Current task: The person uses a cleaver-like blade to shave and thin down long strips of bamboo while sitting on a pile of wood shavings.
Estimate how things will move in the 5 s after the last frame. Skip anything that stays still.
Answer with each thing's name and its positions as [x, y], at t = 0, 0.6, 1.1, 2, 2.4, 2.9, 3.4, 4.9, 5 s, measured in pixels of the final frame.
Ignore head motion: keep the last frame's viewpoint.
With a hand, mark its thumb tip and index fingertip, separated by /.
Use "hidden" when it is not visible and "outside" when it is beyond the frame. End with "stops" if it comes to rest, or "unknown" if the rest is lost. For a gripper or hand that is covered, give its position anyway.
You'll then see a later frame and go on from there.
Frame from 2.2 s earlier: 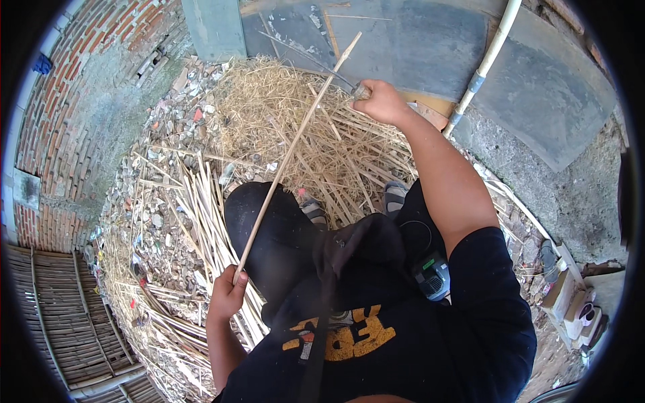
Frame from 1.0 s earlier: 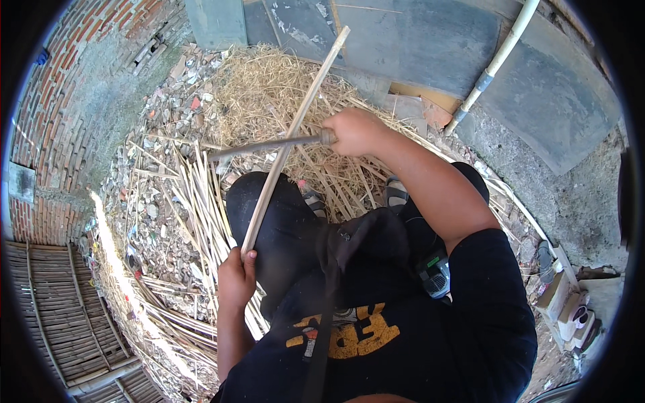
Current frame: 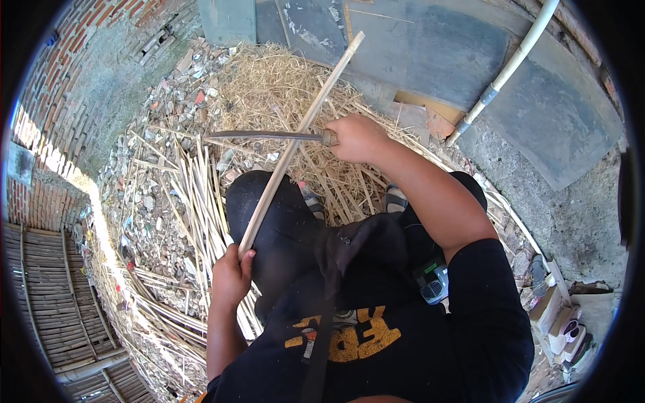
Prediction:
long pale bamboo strip: [279, 172] [282, 173] [285, 177] [287, 175] [286, 172] [289, 171] [276, 148] [283, 171] [286, 173]
long steel knife with wooden handle: [277, 135] [288, 129] [300, 117] [321, 97] [322, 95] [335, 83] [326, 61] [284, 126] [272, 170]
right hand: [339, 148]/[333, 143] [346, 143]/[339, 137] [356, 137]/[352, 127] [365, 119]/[361, 109] [361, 120]/[359, 113] [370, 111]/[370, 98] [363, 104]/[369, 89] [339, 144]/[335, 134] [338, 160]/[329, 154]

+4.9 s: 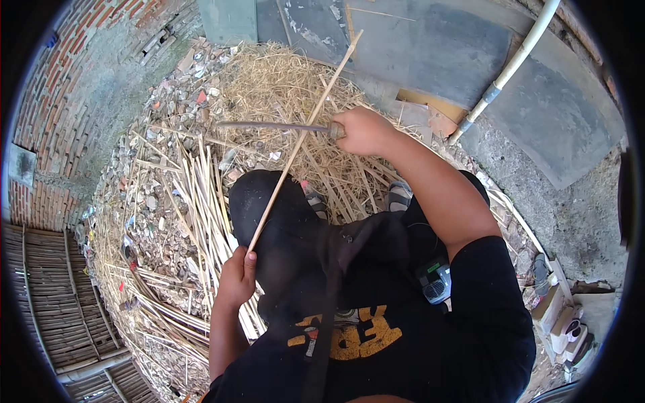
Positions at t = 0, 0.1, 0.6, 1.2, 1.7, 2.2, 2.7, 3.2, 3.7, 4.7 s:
long steel knife with wooden handle: [285, 126] [274, 171] [280, 153] [312, 99] [324, 88] [316, 102] [301, 118] [295, 114] [310, 95] [282, 132]
left hand: [253, 251]/[251, 259] [255, 253]/[253, 261] [254, 251]/[252, 258] [253, 250]/[251, 258] [253, 251]/[250, 256] [254, 263]/[248, 269] [254, 258]/[249, 266] [253, 263]/[246, 268] stops
right hand: [341, 144]/[337, 133] [339, 160]/[331, 154] [340, 155]/[334, 151] [357, 122]/[352, 108] [369, 116]/[363, 105] [364, 123]/[359, 116] [358, 134]/[353, 127] [356, 132]/[348, 126] [365, 120]/[360, 114] [341, 140]/[336, 131]

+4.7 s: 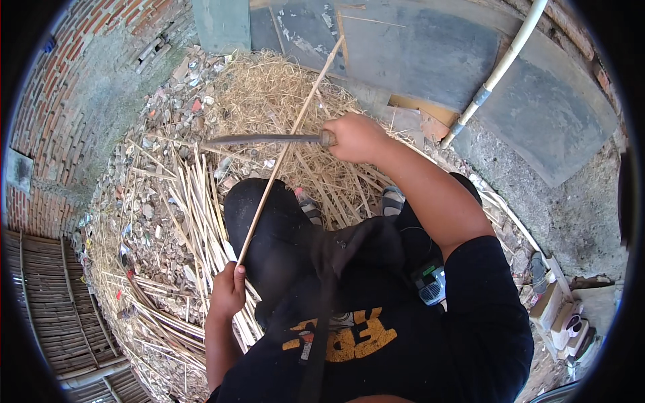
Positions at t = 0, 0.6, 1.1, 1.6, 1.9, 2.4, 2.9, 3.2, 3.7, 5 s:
long pale bamboo strip: [278, 166] [287, 170] [287, 167] [284, 164] [287, 164] [291, 167] [288, 164] [288, 171] [292, 159] [285, 154]
long steel knife with wooden handle: [278, 138] [277, 164] [281, 158] [312, 96] [287, 149] [288, 143] [302, 116] [353, 67] [364, 49] [300, 117]
left hand: [241, 264]/[239, 275] [242, 264]/[238, 275] [241, 261]/[238, 273] [239, 259]/[238, 272] [237, 265]/[235, 278] [233, 278]/[234, 292] [228, 280]/[234, 295] [225, 282]/[226, 298] [235, 279]/[231, 286] [247, 269]/[241, 283]
right hand: [336, 146]/[331, 137] [345, 149]/[337, 141] [340, 140]/[339, 140] [360, 122]/[354, 118] [352, 143]/[343, 135] [354, 133]/[347, 126] [366, 127]/[356, 119] [393, 101]/[390, 88] [385, 93]/[390, 87] [357, 128]/[356, 116]

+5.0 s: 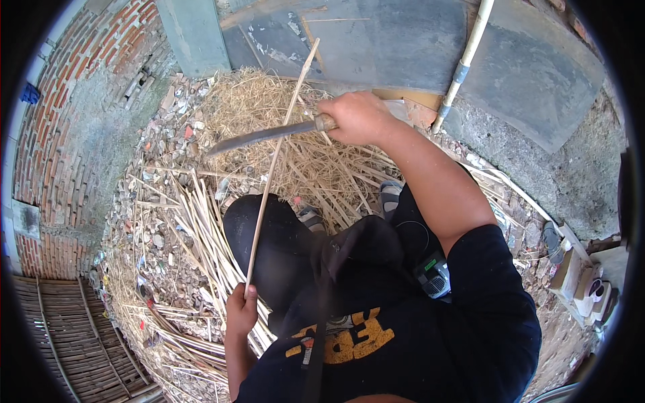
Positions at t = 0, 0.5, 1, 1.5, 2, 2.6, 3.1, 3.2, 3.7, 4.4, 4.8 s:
long pale bamboo strip: [272, 169] [279, 178] [274, 186] [275, 186] [276, 182] [274, 180] [274, 184] [270, 181] [272, 182] [276, 187] [278, 191]
long steel knife with wooden handle: [275, 133] [271, 147] [265, 193] [264, 190] [266, 177] [277, 133] [279, 127] [274, 125] [285, 112] [271, 166] [286, 117]
left hand: [253, 285]/[251, 299] [255, 283]/[249, 296] [258, 283]/[252, 297] [259, 281]/[252, 294] [256, 281]/[251, 293] [253, 275]/[248, 288] [251, 275]/[247, 289] [249, 279]/[244, 293] [249, 278]/[244, 293] [252, 285]/[243, 295] [244, 296]/[236, 306]
right hand: [333, 132]/[330, 120] [331, 148]/[326, 139] [322, 173]/[312, 165] [321, 167]/[314, 163] [320, 157]/[323, 148] [333, 135]/[328, 127] [330, 131]/[326, 123] [328, 135]/[323, 126] [339, 119]/[336, 113] [331, 149]/[323, 145] [345, 120]/[341, 115]

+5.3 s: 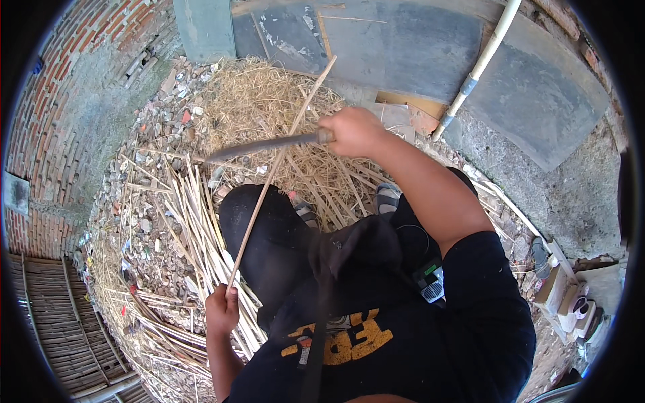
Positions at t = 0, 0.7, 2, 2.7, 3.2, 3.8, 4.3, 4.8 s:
long pale bamboo strip: [271, 176] [273, 176] [268, 181] [269, 161] [273, 171] [260, 172] [270, 180] [272, 178]
long steel knife with wooden handle: [274, 143] [311, 92] [275, 154] [341, 44] [307, 57] [275, 129] [261, 158] [264, 173]
left hand: [235, 286]/[230, 298] [231, 286]/[225, 298] [226, 300]/[228, 313] [233, 288]/[235, 302] [245, 273]/[235, 276] [240, 264]/[243, 274] [246, 263]/[239, 266] [247, 263]/[245, 278]
right hand: [333, 140]/[330, 135] [359, 110]/[354, 103] [332, 138]/[331, 133] [366, 89]/[370, 80] [355, 95]/[357, 82] [337, 136]/[332, 123] [320, 163]/[321, 150] [326, 164]/[318, 152]

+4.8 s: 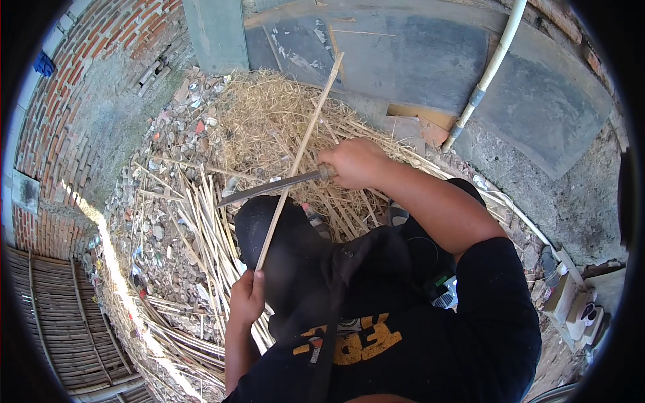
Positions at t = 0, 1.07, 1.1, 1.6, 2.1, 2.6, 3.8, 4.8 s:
long steel knife with wooden handle: [279, 184] [292, 128] [286, 136] [285, 154] [288, 151] [288, 159] [297, 154] [308, 117]
left hand: [260, 271]/[258, 286] [260, 267]/[258, 283] [259, 269]/[256, 285] [258, 269]/[255, 284] [255, 273]/[255, 290] [252, 287]/[256, 303] [245, 299]/[247, 315] [253, 294]/[244, 307]
right hand: [339, 176]/[331, 165] [346, 144]/[341, 134] [341, 148]/[336, 136] [341, 146]/[336, 139] [345, 144]/[340, 139] [347, 147]/[340, 140] [357, 138]/[349, 131] [367, 124]/[360, 114]

